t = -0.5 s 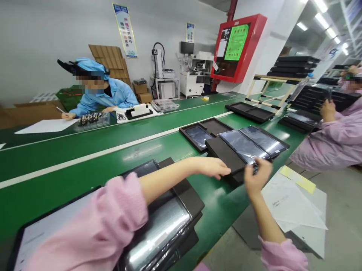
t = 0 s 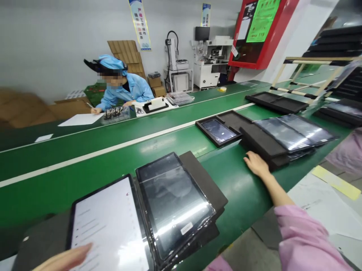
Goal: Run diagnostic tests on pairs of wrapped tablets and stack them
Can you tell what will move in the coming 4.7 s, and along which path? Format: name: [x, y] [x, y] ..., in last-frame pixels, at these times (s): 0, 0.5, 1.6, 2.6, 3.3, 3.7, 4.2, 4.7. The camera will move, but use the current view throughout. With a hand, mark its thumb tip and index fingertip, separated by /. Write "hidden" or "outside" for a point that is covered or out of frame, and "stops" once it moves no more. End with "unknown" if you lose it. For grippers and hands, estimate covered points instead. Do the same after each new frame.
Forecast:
black foam tray with two wrapped tablets: [141, 217] [141, 217] [151, 239] [120, 265] [129, 256] stops
right hand: [243, 157]/[246, 159] [200, 160]/[196, 153] unknown

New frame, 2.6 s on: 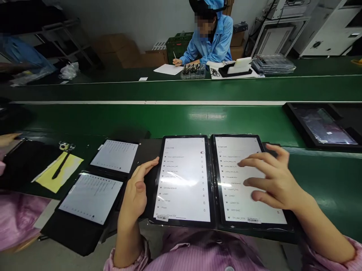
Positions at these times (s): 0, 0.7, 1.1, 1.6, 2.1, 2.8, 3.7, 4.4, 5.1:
left hand: [137, 186]/[158, 162] [130, 210]/[161, 179] [125, 221]/[156, 179] [141, 200]/[165, 170] [141, 192]/[162, 163] [209, 161]/[212, 140] [195, 144]/[195, 139] [205, 132]/[193, 141] [208, 129]/[194, 133]
right hand: [255, 197]/[239, 187] [251, 191]/[231, 188] [283, 189]/[246, 171] [259, 192]/[231, 168] [288, 187]/[253, 154] [264, 138]/[238, 136] [276, 129]/[247, 137] [273, 130]/[248, 136] [241, 133]/[249, 134]

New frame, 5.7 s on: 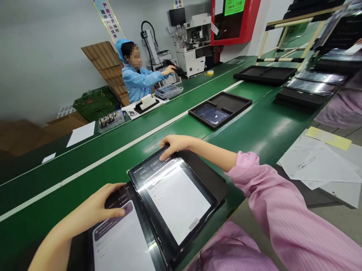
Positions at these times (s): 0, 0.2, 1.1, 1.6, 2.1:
left hand: [127, 205]/[127, 187] [125, 201]/[127, 188] [132, 210]/[140, 192] [140, 218]/[146, 201] [140, 219]/[144, 195]
right hand: [159, 164]/[165, 153] [171, 172]/[167, 157] [188, 164]/[187, 161] [187, 169]/[190, 161] [188, 168]/[190, 162]

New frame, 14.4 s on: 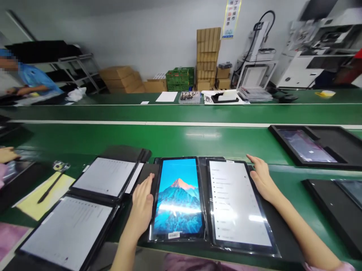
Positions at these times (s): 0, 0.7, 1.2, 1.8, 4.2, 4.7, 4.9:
left hand: [149, 194]/[152, 173] [152, 198]/[157, 177] [168, 204]/[153, 173] [156, 198]/[152, 173] [140, 178]/[155, 171] [143, 173]/[151, 168] [150, 174]/[147, 172]
right hand: [251, 170]/[245, 155] [257, 170]/[253, 156] [247, 193]/[236, 176] [292, 220]/[269, 196] unknown

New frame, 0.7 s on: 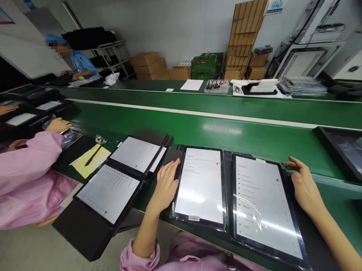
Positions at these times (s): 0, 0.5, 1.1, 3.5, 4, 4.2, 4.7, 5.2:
left hand: [172, 179]/[178, 161] [186, 188]/[175, 156] [176, 180]/[174, 156] [162, 159]/[175, 156] [166, 156]/[172, 152] [172, 158]/[169, 155] [188, 167]/[179, 145] [202, 147]/[199, 135]
right hand: [292, 174]/[287, 158] [279, 195]/[267, 175] [336, 237]/[308, 204] unknown

